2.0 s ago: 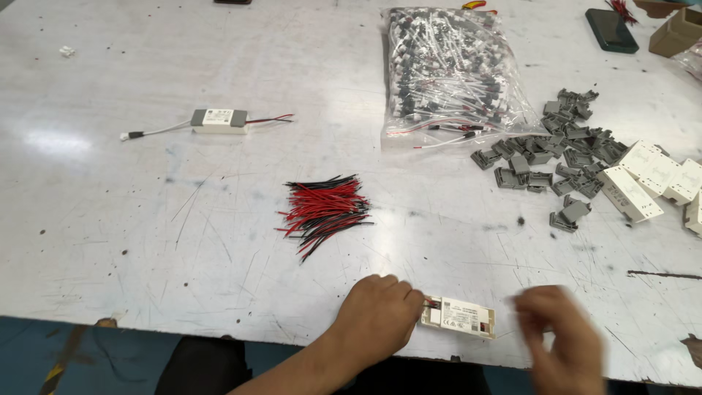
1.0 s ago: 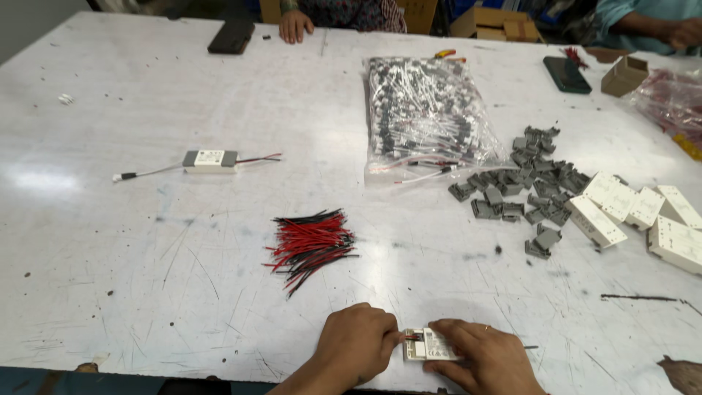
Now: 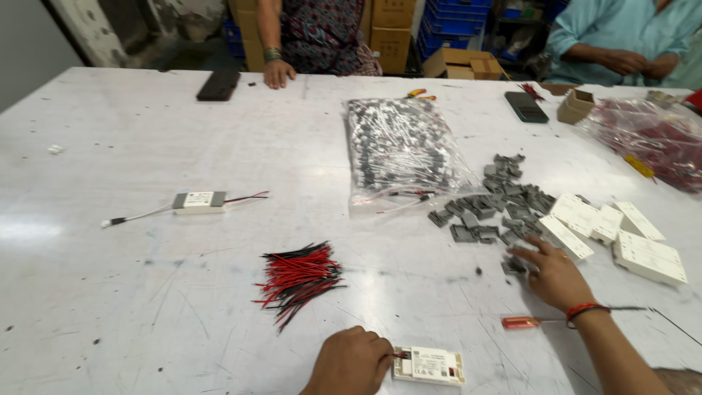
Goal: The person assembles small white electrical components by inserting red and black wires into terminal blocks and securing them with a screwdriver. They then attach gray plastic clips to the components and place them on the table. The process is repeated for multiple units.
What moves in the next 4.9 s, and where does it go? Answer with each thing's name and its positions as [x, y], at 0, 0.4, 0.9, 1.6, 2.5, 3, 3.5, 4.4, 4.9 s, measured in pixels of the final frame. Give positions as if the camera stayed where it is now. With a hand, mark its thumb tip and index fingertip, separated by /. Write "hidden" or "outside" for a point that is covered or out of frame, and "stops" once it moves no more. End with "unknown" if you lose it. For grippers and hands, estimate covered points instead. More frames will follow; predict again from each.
white LED driver with printed label: [428, 365] [422, 358] [427, 358] [430, 354] [418, 354] [418, 354] [418, 354] [419, 366] [417, 367]
gray plastic clip: [522, 252] [522, 262] [489, 346] [493, 339] [415, 362] [411, 358] [423, 352] [406, 357] [405, 358]
left hand: [389, 361]/[384, 357] [388, 358]/[383, 356] [387, 356]/[387, 352] [390, 348]/[386, 347] [416, 360]/[407, 363] [413, 365]/[407, 349] [391, 356]/[387, 344] [389, 356]/[386, 352] [389, 356]/[384, 353]
right hand: [529, 272]/[513, 248] [514, 276]/[524, 257] [482, 359]/[490, 328] [494, 355]/[488, 327] [418, 375]/[429, 360] [413, 379]/[426, 369] [418, 370]/[424, 337] [407, 371]/[400, 338] [404, 371]/[400, 338]

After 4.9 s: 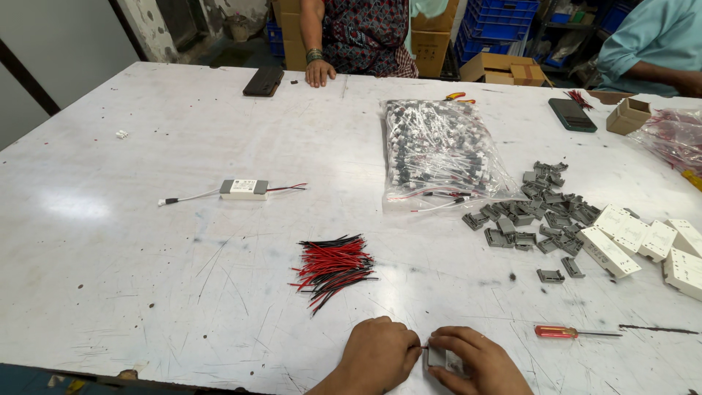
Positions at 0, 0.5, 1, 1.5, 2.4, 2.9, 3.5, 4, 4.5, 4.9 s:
white LED driver with printed label: [453, 361] [449, 358] [453, 356] [446, 354] [450, 344] [449, 357] [465, 384] [451, 368] [455, 374] [451, 367]
red and black wire pair: [423, 348] [422, 347] [422, 347] [425, 329] [468, 317] [496, 309] [510, 334] [488, 309] [482, 321] [480, 308]
gray plastic clip: [437, 357] [438, 355] [439, 352] [438, 336] [444, 354] [471, 355] [491, 381] [473, 361] hidden hidden
left hand: [418, 354]/[413, 351] [418, 352]/[413, 350] [423, 353]/[417, 351] [440, 355]/[425, 333] [444, 363]/[438, 332] [462, 389]/[461, 343] outside/[442, 370] outside/[431, 366] [443, 389]/[436, 367] [439, 386]/[428, 363]
right hand: [433, 372]/[430, 339] [437, 374]/[431, 343] [445, 374]/[438, 344] [441, 362]/[443, 331] [459, 360]/[456, 334] [515, 365]/[482, 338] [549, 325]/[488, 360] [506, 302]/[471, 334] [482, 319]/[467, 351] [483, 311]/[460, 338]

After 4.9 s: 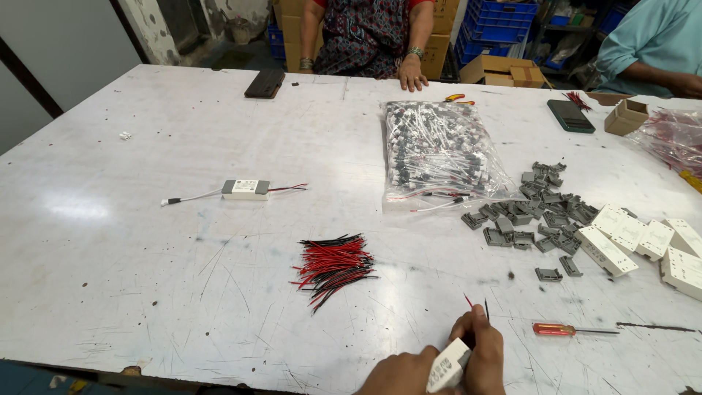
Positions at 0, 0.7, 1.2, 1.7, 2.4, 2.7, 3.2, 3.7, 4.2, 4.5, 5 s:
white LED driver with printed label: [449, 365] [439, 355] [442, 341] [442, 341] [448, 333] [445, 343] [450, 338] stops
red and black wire pair: [477, 307] [478, 318] [497, 320] stops
gray plastic clip: hidden [464, 343] [477, 336] [477, 336] [477, 336] [477, 336] [477, 336] [477, 336] [477, 336] [477, 338] [478, 341]
red-handled screwdriver: [570, 330] [550, 337] [547, 338] [551, 341] [476, 336] [496, 355] [476, 376] [480, 379] [521, 339] [523, 347] [526, 352]
white cable with connector: hidden hidden hidden hidden [351, 324] [362, 349] [404, 367] [416, 373] [335, 335] [343, 342] [343, 348]
left hand: [436, 384]/[426, 362] [429, 354]/[424, 345] [431, 225]/[432, 226] [438, 193]/[439, 192] [392, 315]/[392, 315] [407, 344]/[405, 344] [427, 353]/[427, 355] [423, 344]/[432, 383] [411, 333]/[410, 335] [420, 344]/[421, 342] [418, 345]/[420, 342]
right hand: [481, 310]/[458, 337] [544, 347]/[550, 328] [536, 347]/[545, 334] [537, 354]/[542, 340] [446, 354]/[449, 315] [459, 359]/[457, 338] [445, 367]/[440, 365] [451, 372]/[450, 367] [531, 338]/[529, 324] [527, 349]/[527, 333] [528, 352]/[529, 338]

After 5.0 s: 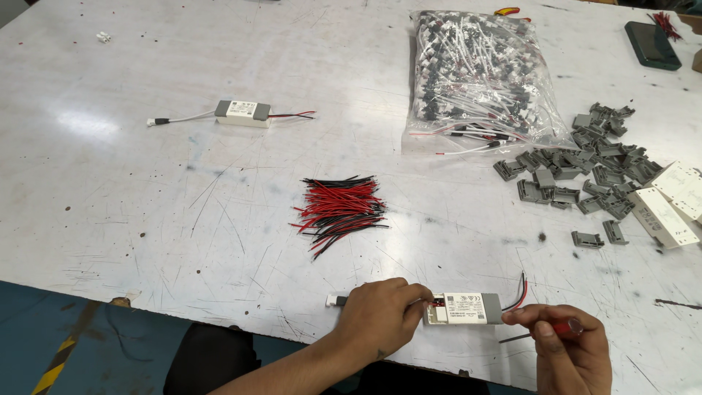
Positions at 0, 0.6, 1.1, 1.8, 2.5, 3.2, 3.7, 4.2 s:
red-handled screwdriver: [548, 331] [560, 318] [497, 298] [477, 298] [472, 299] [471, 302] [481, 305] [475, 304]
white cable with connector: [341, 301] [341, 298] [341, 301] [342, 300] [346, 296] [353, 291] [347, 292] [349, 299]
left hand: [424, 306]/[426, 302] [423, 314]/[418, 309] [421, 314]/[415, 310] [424, 313]/[418, 311] [423, 311]/[423, 294] [425, 308]/[428, 287] [425, 311]/[422, 293] [430, 315]/[425, 294]
right hand: [546, 325]/[550, 311] [560, 324]/[563, 310] [509, 306]/[523, 269] [477, 308]/[488, 271] [470, 303]/[480, 278] [465, 306]/[477, 281] [484, 308]/[496, 278] [474, 310]/[485, 281]

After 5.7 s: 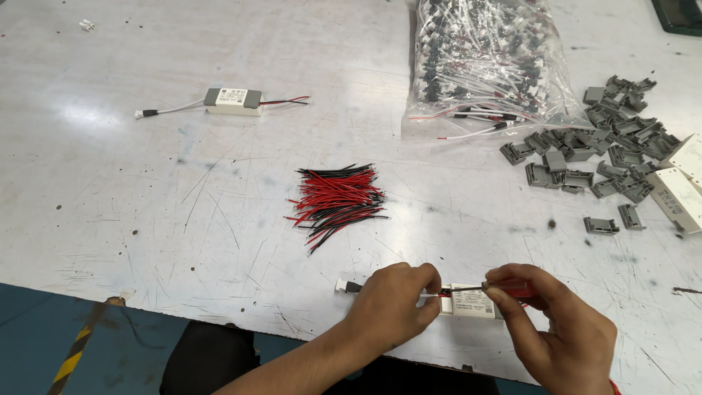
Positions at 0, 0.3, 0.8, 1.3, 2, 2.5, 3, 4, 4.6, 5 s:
gray plastic clip: [600, 226] [600, 226] [600, 226] [600, 226] [600, 226] [605, 224] [542, 249] [487, 277] [440, 295] [441, 291]
red-handled screwdriver: [493, 287] [489, 286] [486, 287] [610, 288] stops
white cable with connector: [352, 286] [355, 283] [357, 277] [346, 285] [419, 286] [385, 279] [350, 272] [419, 279] [352, 259] [415, 278]
left hand: [437, 303]/[431, 292] [436, 300]/[436, 288] [441, 298]/[440, 291] [433, 297]/[415, 304] [432, 295]/[417, 283] [430, 291]/[417, 268] [440, 284]/[436, 269] [416, 273]/[412, 262] [425, 285]/[423, 280] [436, 295]/[425, 283]
right hand: [496, 292]/[506, 267] [488, 292]/[501, 263] [490, 295]/[502, 269] [461, 331]/[459, 282] [538, 282]/[542, 267] [579, 225]/[593, 217] [544, 269]/[544, 235] [479, 298]/[486, 264] [443, 313]/[439, 279] [454, 312]/[446, 289]

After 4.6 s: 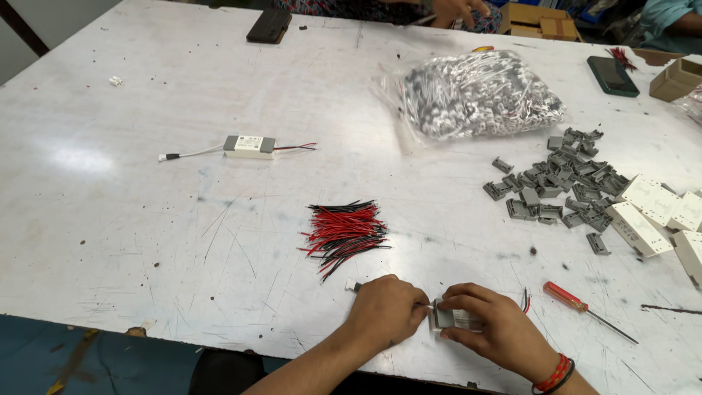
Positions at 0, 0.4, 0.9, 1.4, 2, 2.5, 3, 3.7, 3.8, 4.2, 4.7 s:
white LED driver with printed label: [464, 318] [463, 317] [459, 317] [461, 322] [446, 324] [449, 307] [456, 300] [232, 156] [236, 153] [236, 130] [236, 130]
red and black wire pair: [525, 301] [525, 301] [525, 301] [513, 307] hidden hidden [357, 324] [276, 167] [272, 168] [272, 145] [272, 145]
gray plastic clip: hidden hidden hidden hidden hidden hidden hidden [251, 160] [251, 157] [249, 135] [249, 135]
gray plastic clip: [444, 315] [445, 310] [439, 311] [439, 315] [438, 336] [465, 302] [476, 296] [218, 152] [227, 145] [224, 122] [224, 122]
white cable with connector: [359, 287] [417, 303] [422, 306] [415, 306] [352, 306] [492, 253] [486, 237] hidden hidden hidden [202, 119]
white plastic driver housing: [639, 229] [639, 229] [639, 229] [639, 229] [639, 229] [639, 229] [639, 229] [639, 229] [639, 229] [617, 250] [456, 312]
left hand: [427, 311]/[424, 307] [438, 319]/[426, 309] [435, 323]/[423, 307] [446, 336]/[429, 307] [441, 341]/[430, 318] [467, 341]/[433, 282] [453, 320]/[429, 293] [243, 162]/[241, 165] [245, 157]/[241, 160] [297, 227]/[289, 200] [452, 343]/[434, 277]
right hand: [445, 336]/[439, 305] [455, 335]/[446, 313] [455, 339]/[448, 319] [445, 331]/[447, 299] [449, 339]/[446, 315] [507, 285]/[481, 278] [509, 222]/[474, 262] [623, 284]/[620, 283] [642, 271]/[660, 263] [632, 264]/[618, 261] [486, 316]/[466, 308]

